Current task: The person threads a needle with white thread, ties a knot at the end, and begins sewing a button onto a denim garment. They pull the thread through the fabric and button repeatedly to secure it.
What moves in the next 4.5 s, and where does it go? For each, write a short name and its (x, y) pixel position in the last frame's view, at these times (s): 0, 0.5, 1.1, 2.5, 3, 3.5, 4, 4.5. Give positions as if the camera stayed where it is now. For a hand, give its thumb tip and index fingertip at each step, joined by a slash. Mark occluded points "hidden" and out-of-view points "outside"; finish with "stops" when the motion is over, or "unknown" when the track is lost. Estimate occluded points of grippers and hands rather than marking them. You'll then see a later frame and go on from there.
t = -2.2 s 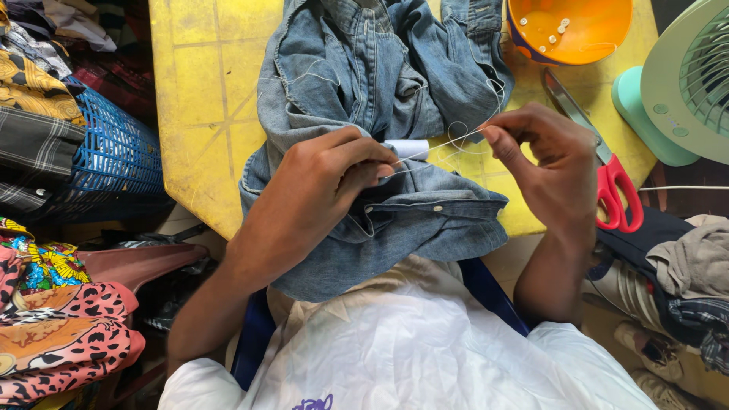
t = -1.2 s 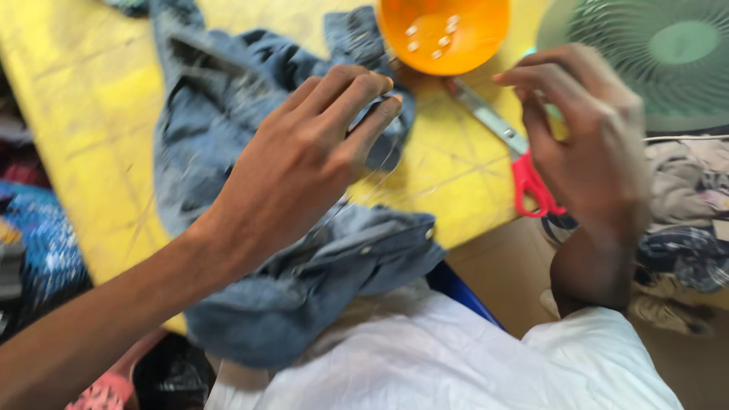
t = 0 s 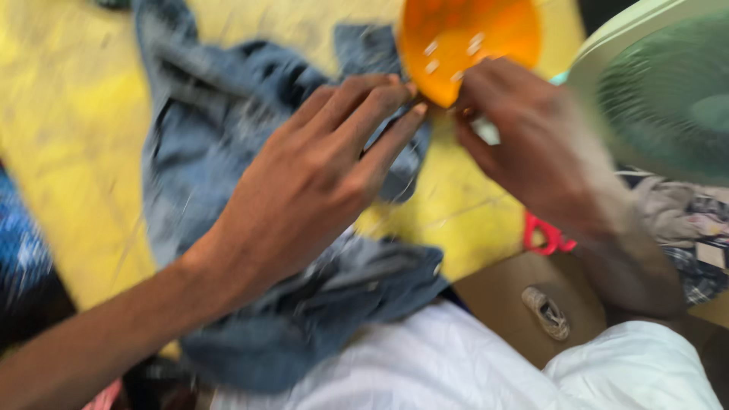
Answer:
blue denim shirt: (279, 216) (279, 216) (279, 216) (282, 246) (280, 250) (285, 256) (288, 257) (289, 247)
left hand: (361, 164)/(406, 109) (272, 354)/(285, 320) outside (273, 358)/(265, 312) (266, 391)/(273, 323) (228, 389)/(280, 359) (213, 404)/(196, 396) (224, 344)/(182, 299)
right hand: (456, 123)/(466, 107) (366, 265)/(338, 256) (328, 330)/(310, 329) (341, 339)/(322, 336) (337, 350)/(319, 350) (401, 334)/(389, 338) (398, 317)/(386, 316) (379, 291)/(363, 291)

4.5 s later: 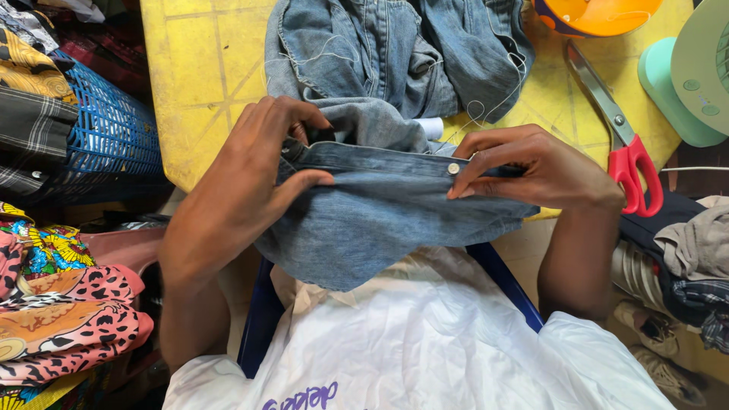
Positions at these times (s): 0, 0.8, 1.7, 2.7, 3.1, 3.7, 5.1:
needle with white thread: (476, 118) (476, 118) (476, 118) (476, 118) (476, 118) (476, 118) (441, 152)
small white button: hidden hidden (402, 171) (393, 163) (386, 169) (386, 179) (389, 193)
left hand: (333, 181)/(320, 120) (366, 141)/(369, 129) (384, 163)/(389, 122) (376, 175)/(385, 143) (379, 180)/(386, 135) (380, 188)/(383, 139) (386, 202)/(381, 168)
right hand: (468, 200)/(456, 192) (482, 195)/(466, 185) (411, 186)/(404, 173) (403, 173)/(397, 163) (396, 181)/(390, 169) (393, 188)/(387, 171) (442, 157)/(440, 146)

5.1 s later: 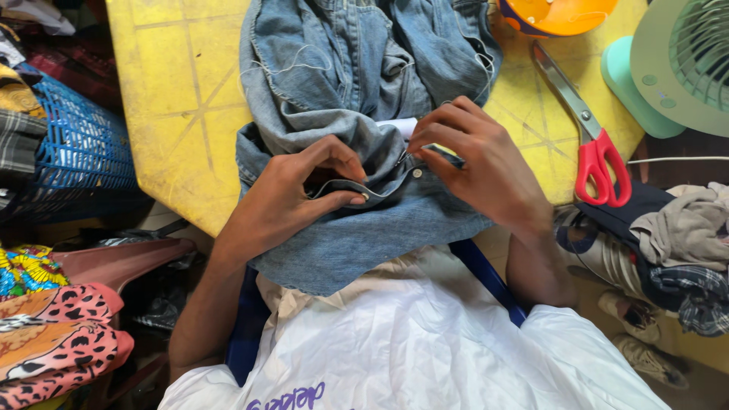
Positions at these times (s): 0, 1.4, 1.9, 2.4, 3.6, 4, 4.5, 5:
needle with white thread: (407, 153) (373, 166) (376, 153) (367, 156) (424, 131) (426, 131) (433, 130) (435, 129)
small white button: (364, 196) (362, 183) (359, 181) (358, 180) hidden (358, 198) (367, 195) (366, 197)
left hand: (363, 205)/(356, 171) (352, 192)/(360, 173) (350, 191)/(357, 172) (350, 187)/(353, 164) (351, 203)/(312, 216) (347, 200)/(331, 193) (351, 201)/(355, 185) (351, 204)/(358, 184)
right hand: (416, 157)/(413, 147) (382, 170)/(379, 155) (392, 156)/(390, 143) (385, 164)/(376, 151) (390, 187)/(372, 179) (371, 201)/(380, 188) (378, 190)/(378, 189) (381, 192)/(377, 191)

